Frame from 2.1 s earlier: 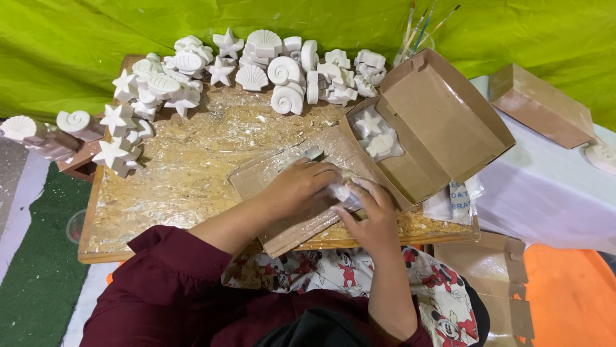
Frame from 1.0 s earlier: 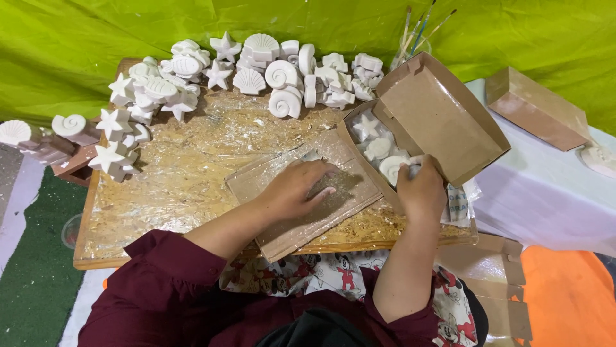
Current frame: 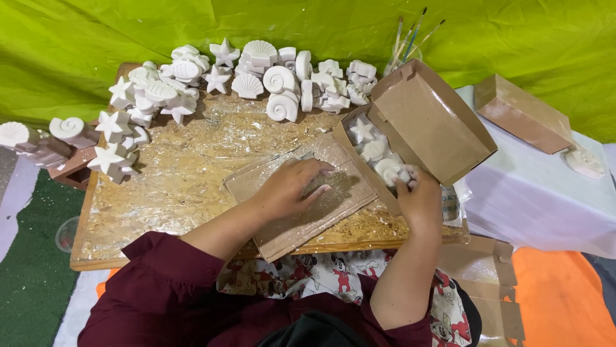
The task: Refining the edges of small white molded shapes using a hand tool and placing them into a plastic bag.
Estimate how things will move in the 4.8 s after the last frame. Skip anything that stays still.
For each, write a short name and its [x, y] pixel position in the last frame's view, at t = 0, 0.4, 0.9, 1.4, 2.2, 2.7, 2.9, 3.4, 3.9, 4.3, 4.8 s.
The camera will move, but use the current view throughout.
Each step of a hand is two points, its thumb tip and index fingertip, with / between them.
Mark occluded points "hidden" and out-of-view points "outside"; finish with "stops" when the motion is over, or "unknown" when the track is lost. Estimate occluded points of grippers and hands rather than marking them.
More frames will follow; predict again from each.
left hand: [324, 189]/[331, 170] [320, 182]/[326, 165] [312, 170]/[315, 153] [307, 158]/[308, 149] [293, 141]/[295, 137] [228, 104]/[182, 72] [211, 100]/[177, 72] [321, 121]/[326, 94] [346, 86]/[347, 77] [352, 102]/[360, 95] [348, 91]/[368, 87]
right hand: [394, 182]/[405, 170] [424, 178]/[421, 162] [446, 208]/[454, 205] [319, 206]/[317, 190] [317, 208]/[316, 192] [319, 208]/[319, 193] [319, 208]/[318, 192] [324, 207]/[320, 190] [328, 199]/[325, 190] stops

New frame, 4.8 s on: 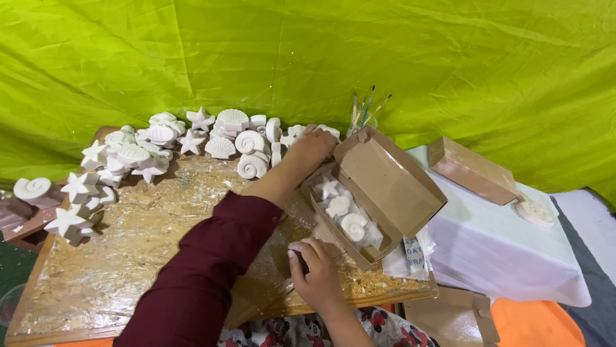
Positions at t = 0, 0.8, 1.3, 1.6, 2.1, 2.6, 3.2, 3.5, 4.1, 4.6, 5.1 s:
white molded seahorse: hidden [245, 193] [230, 195] [230, 196] [261, 222] [273, 230] [266, 217] [271, 222] [277, 222] stops
folded gray sandpaper: hidden hidden hidden [266, 222] [298, 231] [305, 239] [303, 235] [299, 239] [290, 238] [297, 230] [295, 232]
left hand: [311, 152]/[328, 149] [241, 175]/[264, 185] [226, 176]/[252, 177] [223, 183]/[241, 183] [255, 205]/[271, 216] [269, 223]/[283, 223] [262, 212]/[276, 209] [269, 216]/[286, 222] [274, 215]/[290, 226] stops
right hand: [291, 254]/[288, 248] [281, 249]/[279, 236] [259, 229]/[264, 227] [268, 229]/[269, 226] [296, 239]/[296, 233] [298, 248]/[300, 239] [293, 245]/[297, 237] [294, 247]/[297, 235] [287, 251]/[289, 239] [292, 240]/[294, 230] [288, 238]/[291, 232]

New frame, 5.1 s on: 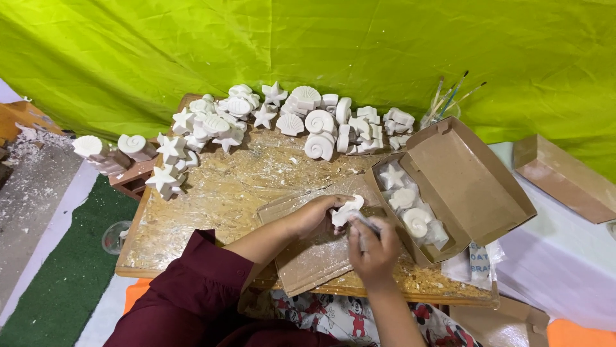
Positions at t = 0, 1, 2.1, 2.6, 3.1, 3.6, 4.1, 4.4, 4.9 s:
white molded seahorse: [346, 210] [345, 221] [349, 230] [345, 230] [341, 230] [340, 231] [342, 239] [341, 228] [344, 240]
folded gray sandpaper: [363, 222] [371, 222] [361, 236] [368, 238] [366, 243] [362, 240] [367, 236] stops
left hand: [345, 202]/[356, 216] [341, 213]/[360, 208] [348, 224]/[366, 220] [347, 222]/[363, 223] [346, 217]/[362, 230] [349, 224]/[364, 237] [348, 226]/[355, 237] [345, 219]/[359, 230] [347, 225]/[355, 240]
right hand: [356, 227]/[359, 222] [364, 231]/[363, 225] [351, 249]/[356, 235] [362, 250]/[367, 240] [359, 253]/[365, 246] [358, 249]/[361, 242] [363, 248]/[366, 238] stops

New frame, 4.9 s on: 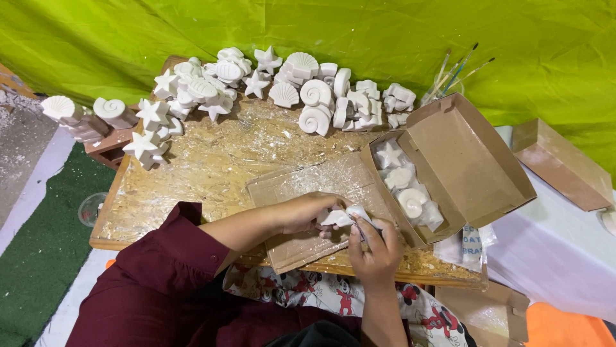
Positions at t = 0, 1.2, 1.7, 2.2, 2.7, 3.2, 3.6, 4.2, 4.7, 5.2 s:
white molded seahorse: [337, 218] [338, 220] [338, 218] [342, 210] [344, 207] [345, 205] [343, 209] [345, 205] [344, 205] [334, 209]
folded gray sandpaper: [361, 216] [366, 218] [362, 217] [343, 221] [340, 220] [341, 218] [353, 217] [341, 219] [343, 219] [356, 217]
left hand: [342, 203]/[349, 219] [343, 210]/[353, 220] [340, 206]/[354, 213] [342, 201]/[359, 204] [339, 200]/[358, 197] [339, 197]/[357, 189] [341, 201]/[357, 195] [339, 199]/[355, 194] [337, 196]/[353, 193] [337, 202]/[352, 203]
right hand: [357, 228]/[360, 220] [362, 227]/[364, 220] [357, 228]/[361, 218] [336, 231]/[335, 219] [333, 232]/[333, 224] [336, 232]/[336, 224] [346, 227]/[345, 219] [335, 232]/[334, 225] [338, 233]/[338, 224] [351, 230]/[350, 222]

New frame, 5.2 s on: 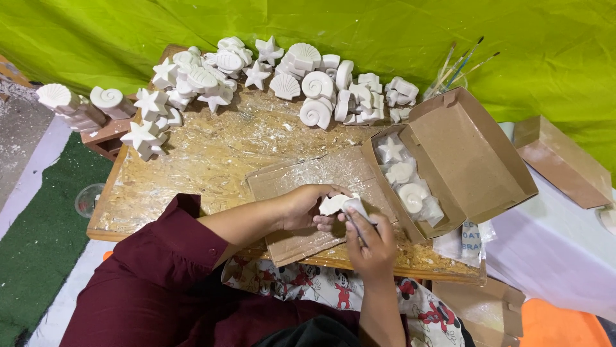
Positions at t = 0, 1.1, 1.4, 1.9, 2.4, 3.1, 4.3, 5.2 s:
white molded seahorse: [335, 203] [335, 204] [339, 206] [336, 192] [333, 189] [340, 189] [342, 205] [341, 205]
folded gray sandpaper: [357, 212] [353, 214] [363, 211] [372, 215] [373, 216] [370, 213] [360, 210] [360, 210]
left hand: [338, 197]/[353, 197] [335, 202]/[343, 210] [337, 197]/[353, 201] [340, 180]/[348, 183] [338, 173]/[354, 173] [331, 183]/[345, 176] [338, 196]/[357, 188] [338, 194]/[355, 186]
right hand: [352, 225]/[351, 217] [345, 226]/[347, 218] [355, 220]/[358, 213] [366, 223]/[370, 217] [367, 224]/[369, 218] [361, 225]/[364, 218] [350, 223]/[347, 211] [351, 222]/[349, 212]

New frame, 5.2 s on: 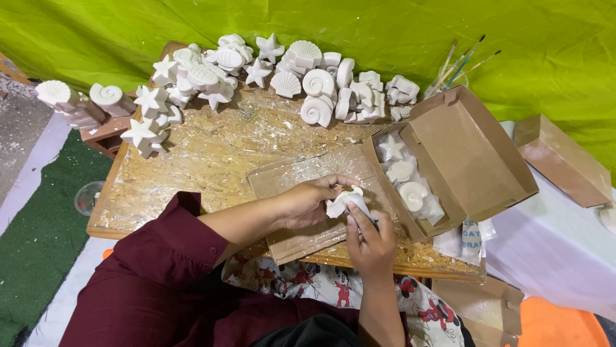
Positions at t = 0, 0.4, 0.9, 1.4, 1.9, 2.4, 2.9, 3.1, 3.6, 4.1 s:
folded gray sandpaper: [361, 207] [366, 205] [367, 205] [367, 207] [351, 211] [350, 212] [340, 214] [355, 208] [352, 207] [350, 211]
right hand: [352, 219]/[350, 209] [360, 218]/[357, 209] [364, 219]/[361, 210] [362, 220]/[362, 211] [346, 224]/[344, 215] [342, 225]/[339, 215] [337, 228]/[335, 218] [347, 224]/[346, 215] stops

